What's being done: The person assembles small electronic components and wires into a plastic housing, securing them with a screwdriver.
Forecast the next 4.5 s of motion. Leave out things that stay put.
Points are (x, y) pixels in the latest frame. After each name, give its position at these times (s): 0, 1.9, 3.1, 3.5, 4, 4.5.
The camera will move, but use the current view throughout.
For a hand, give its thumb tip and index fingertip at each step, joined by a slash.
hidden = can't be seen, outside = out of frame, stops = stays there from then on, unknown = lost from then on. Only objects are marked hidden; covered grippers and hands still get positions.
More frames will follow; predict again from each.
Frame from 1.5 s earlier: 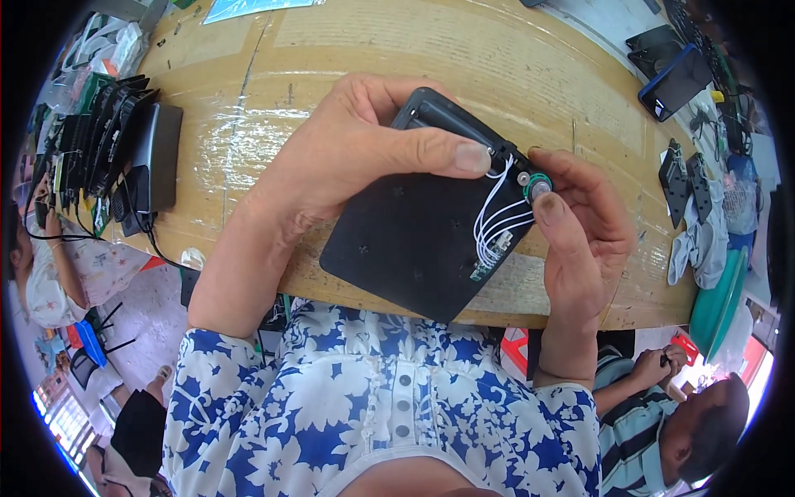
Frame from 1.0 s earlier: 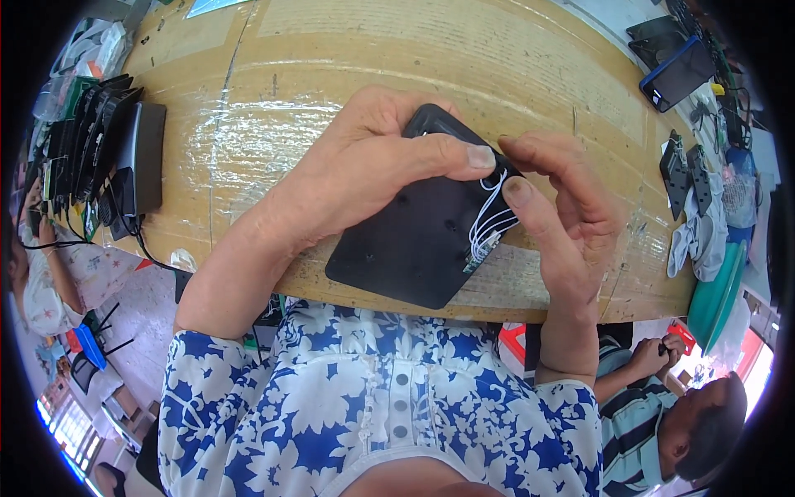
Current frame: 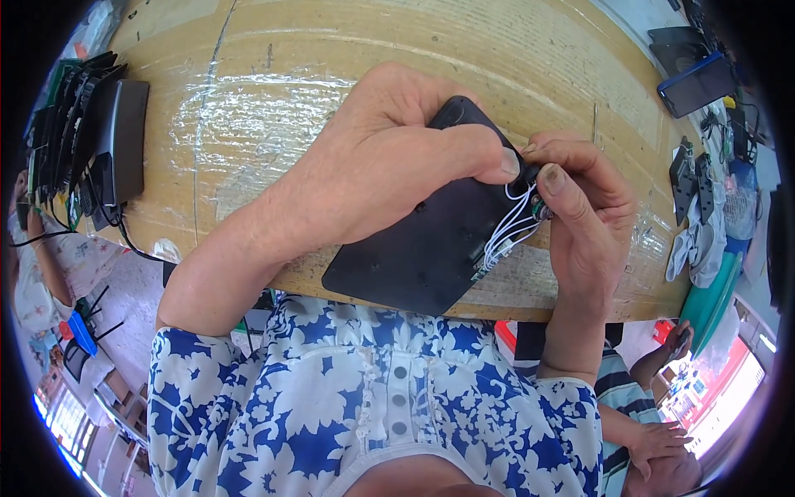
black plastic housing with white wires: (435, 224) (428, 223) (418, 227) (422, 227) (421, 227) (425, 214)
left hand: (488, 160)/(490, 168) (497, 154)/(488, 163) (489, 156)/(478, 170) (490, 156)/(480, 166) (485, 158)/(477, 164) (483, 150)/(474, 156)
right hand: (543, 173)/(537, 154) (540, 175)/(542, 157) (522, 182)/(526, 165) (519, 182)/(527, 162) (518, 182)/(526, 158) (518, 168)/(526, 158)

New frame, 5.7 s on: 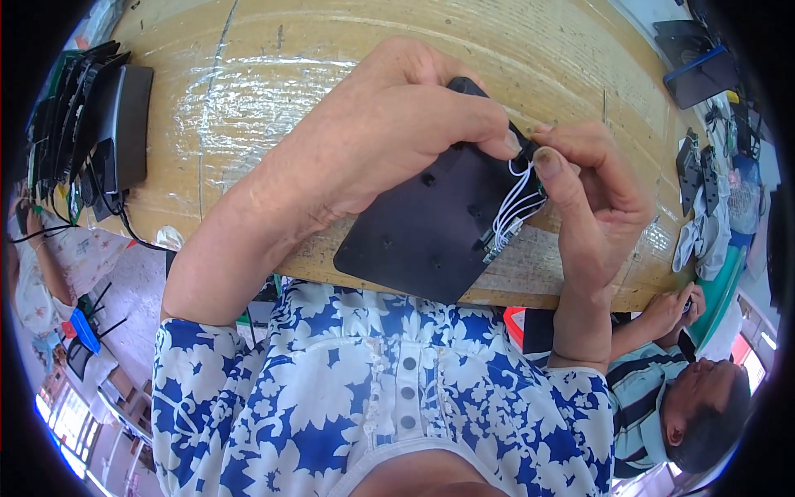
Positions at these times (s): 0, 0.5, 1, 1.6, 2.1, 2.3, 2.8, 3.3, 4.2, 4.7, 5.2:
black plastic housing with white wires: (441, 203) (433, 206) (448, 210) (463, 207) (461, 211) (465, 214) (495, 201) (513, 282) (436, 359) (428, 346) (424, 328)
left hand: (495, 139)/(496, 140) (494, 150)/(497, 150) (486, 171)/(483, 157) (494, 172)/(495, 148) (498, 167)/(483, 151) (499, 173)/(484, 156) (496, 211)/(495, 182) (514, 291)/(531, 262) (441, 366)/(436, 369) (439, 351)/(429, 341) (435, 333)/(425, 319)
right hand: (539, 158)/(546, 147) (538, 172)/(548, 154) (531, 186)/(535, 164) (546, 207)/(539, 174) (539, 206)/(541, 169) (551, 206)/(537, 173) (555, 224)/(549, 205) (591, 300)/(571, 243) (489, 375)/(495, 343) (475, 349)/(486, 338) (475, 338)/(477, 316)

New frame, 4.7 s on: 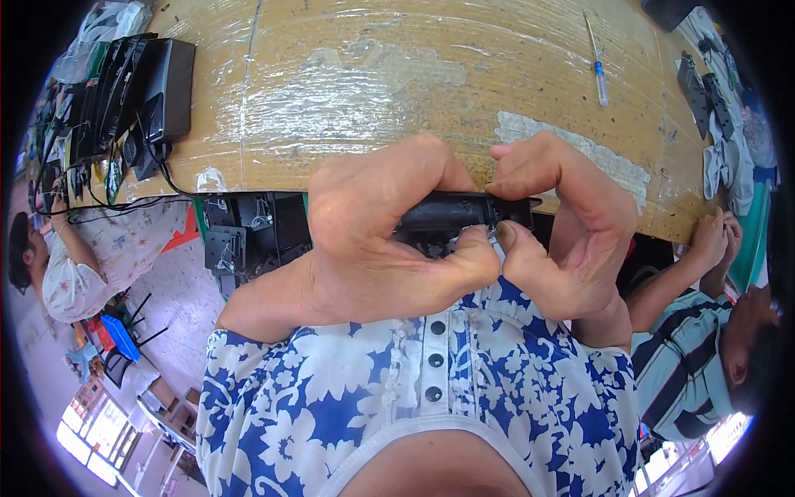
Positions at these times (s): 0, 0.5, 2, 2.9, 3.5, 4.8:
black plastic housing with white wires: (455, 216) (450, 205) (441, 208) (437, 225) (439, 210) (491, 62)
left hand: (468, 226)/(454, 200) (463, 212)/(448, 187) (452, 147)/(465, 140) (457, 189)/(461, 172) (459, 175)/(458, 161) (498, 27)/(495, 24)
right hand: (507, 224)/(514, 199) (506, 217)/(502, 187) (509, 169)/(489, 135) (492, 207)/(490, 161) (495, 196)/(487, 151) (526, 41)/(523, 16)

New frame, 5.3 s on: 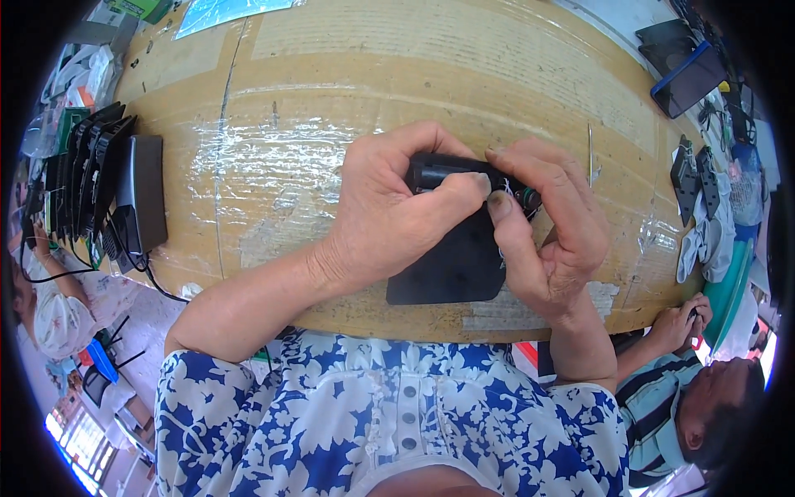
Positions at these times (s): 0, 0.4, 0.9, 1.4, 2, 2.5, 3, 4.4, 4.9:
black plastic housing with white wires: (457, 236) (457, 230) (458, 228) (457, 228) (459, 230) (460, 230) (460, 232) (459, 255) (446, 246)
left hand: (478, 178)/(467, 176) (477, 171)/(465, 169) (475, 167)/(463, 166) (471, 163)/(459, 163) (476, 164)/(469, 162) (475, 163)/(462, 161) (476, 165)/(463, 165) (485, 192)/(473, 182) (477, 179)/(467, 174)
right hand: (505, 200)/(508, 163) (487, 196)/(499, 153) (480, 192)/(501, 154) (476, 187)/(501, 147) (478, 186)/(500, 149) (477, 184)/(501, 145) (478, 185)/(502, 149) (509, 188)/(512, 166) (522, 191)/(521, 165)

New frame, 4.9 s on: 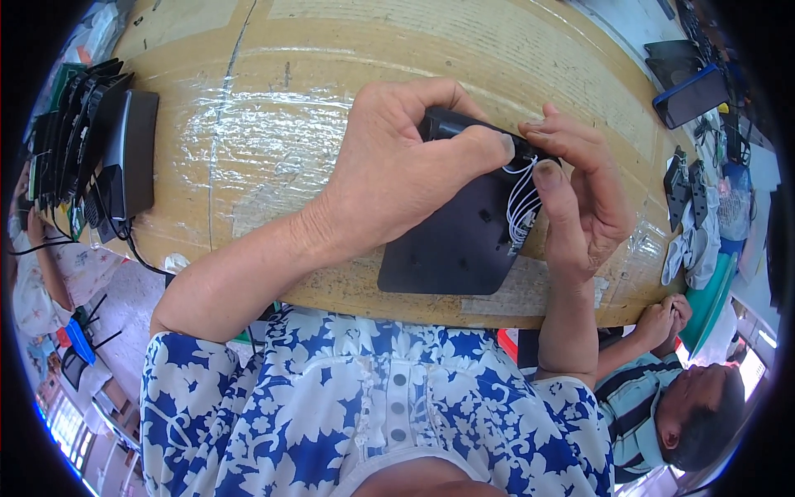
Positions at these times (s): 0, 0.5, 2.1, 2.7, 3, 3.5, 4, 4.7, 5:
black plastic housing with white wires: (460, 211) (454, 227) (449, 234) (451, 222) (459, 207) (460, 212) (459, 203) (457, 204) (454, 210)
left hand: (499, 146)/(487, 141) (494, 181)/(481, 156) (496, 198)/(487, 168) (487, 179)/(487, 161) (509, 163)/(510, 155) (514, 167)/(509, 157) (514, 147)/(512, 139) (512, 147)/(510, 135) (513, 158)/(510, 148)
right hand: (539, 164)/(541, 138) (530, 171)/(532, 152) (538, 198)/(541, 177) (534, 188)/(542, 174) (548, 181)/(559, 168) (548, 200)/(552, 184) (538, 182)/(550, 161) (554, 177)/(562, 162) (543, 182)/(552, 172)

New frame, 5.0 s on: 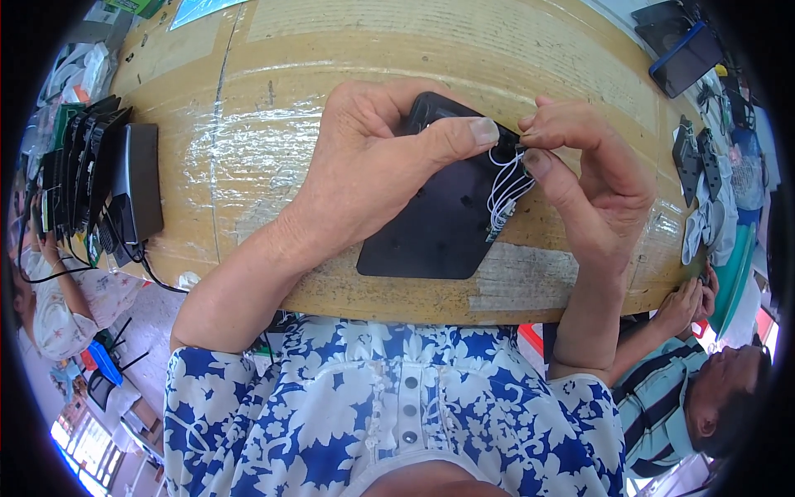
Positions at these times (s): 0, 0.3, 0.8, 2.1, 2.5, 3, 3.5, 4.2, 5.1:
black plastic housing with white wires: (441, 195) (442, 202) (442, 206) (437, 236) (440, 239) (433, 247) (433, 257) (456, 235) (467, 360)
left hand: (490, 134)/(490, 127) (493, 146)/(492, 135) (496, 153)/(491, 146) (500, 175)/(491, 174) (487, 174)/(486, 174) (493, 199)/(480, 197) (475, 215)/(468, 193) (478, 240)/(459, 203) (481, 370)/(456, 360)
right hand: (532, 158)/(538, 145) (530, 161)/(535, 142) (533, 165)/(533, 148) (541, 199)/(537, 187) (533, 190)/(538, 186) (524, 206)/(530, 205) (528, 223)/(534, 213) (542, 267)/(550, 233) (528, 372)/(536, 332)

